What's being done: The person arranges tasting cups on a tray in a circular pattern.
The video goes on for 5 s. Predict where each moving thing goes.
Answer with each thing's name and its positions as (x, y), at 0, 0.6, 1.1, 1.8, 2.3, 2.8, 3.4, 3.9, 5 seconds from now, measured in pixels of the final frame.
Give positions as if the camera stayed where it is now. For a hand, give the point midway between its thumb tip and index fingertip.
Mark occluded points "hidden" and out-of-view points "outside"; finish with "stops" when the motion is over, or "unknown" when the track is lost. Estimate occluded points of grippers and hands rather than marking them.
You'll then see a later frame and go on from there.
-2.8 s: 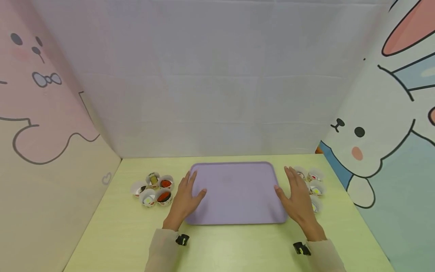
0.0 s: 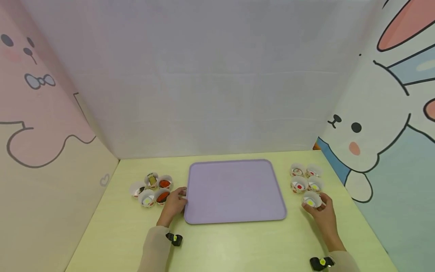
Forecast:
white paper cup with pale yellow sample: (311, 201) (311, 201) (311, 201) (312, 197) (305, 185) (294, 174) (283, 172) (273, 167) (249, 161)
right hand: (311, 198) (310, 200) (310, 202) (309, 196) (303, 183) (291, 172) (280, 169) (270, 166) (247, 160)

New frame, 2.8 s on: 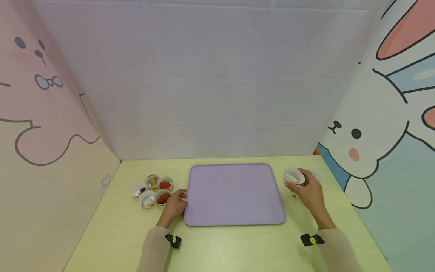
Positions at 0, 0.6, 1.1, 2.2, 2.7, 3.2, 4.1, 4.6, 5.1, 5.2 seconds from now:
white paper cup with pale yellow sample: (294, 178) (283, 175) (272, 170) (249, 164) (244, 164) (239, 164) (232, 167) stops
right hand: (290, 176) (280, 173) (269, 169) (247, 163) (241, 164) (236, 163) (230, 167) stops

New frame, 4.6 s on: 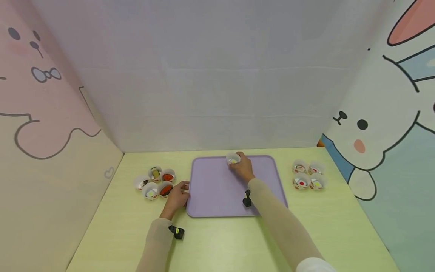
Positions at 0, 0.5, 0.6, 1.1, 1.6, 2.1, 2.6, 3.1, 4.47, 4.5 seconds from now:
right hand: (231, 160) (231, 160) (231, 159) (232, 156) (236, 153) (247, 155) (261, 157) (276, 158) (312, 164) (313, 165)

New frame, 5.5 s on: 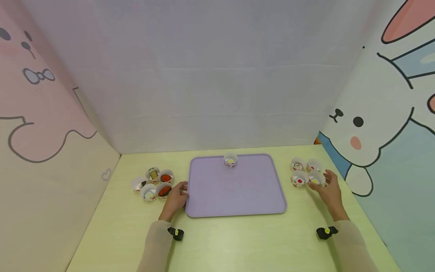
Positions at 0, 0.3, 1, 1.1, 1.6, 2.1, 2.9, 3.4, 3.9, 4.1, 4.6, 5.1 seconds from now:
white paper cup with pale yellow sample: (315, 179) (316, 179) (316, 179) (317, 179) (318, 180) (324, 179) (319, 170) (305, 165) (290, 164) (285, 165) (272, 166) (266, 167)
right hand: (318, 176) (315, 177) (314, 178) (315, 178) (317, 179) (321, 177) (315, 167) (301, 164) (286, 163) (281, 163) (269, 165) (263, 167)

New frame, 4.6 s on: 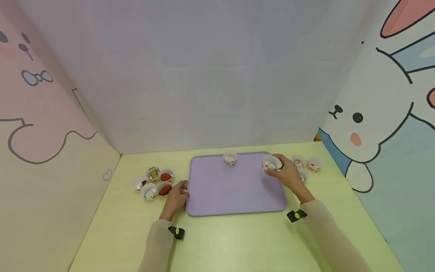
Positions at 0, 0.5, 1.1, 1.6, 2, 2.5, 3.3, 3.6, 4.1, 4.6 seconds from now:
white paper cup with pale yellow sample: (271, 164) (266, 165) (256, 164) (249, 163) (246, 161) stops
right hand: (268, 163) (263, 164) (254, 164) (247, 162) (244, 162) (244, 162) (243, 161) (242, 160) (242, 158) (243, 154)

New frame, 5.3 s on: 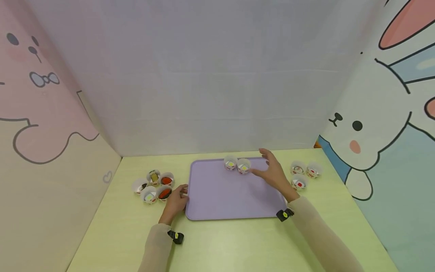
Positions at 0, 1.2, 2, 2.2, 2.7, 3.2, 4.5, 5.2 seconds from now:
right hand: (255, 159) (294, 165) (309, 176) (309, 178) (304, 180) (299, 180) (297, 181) (300, 183)

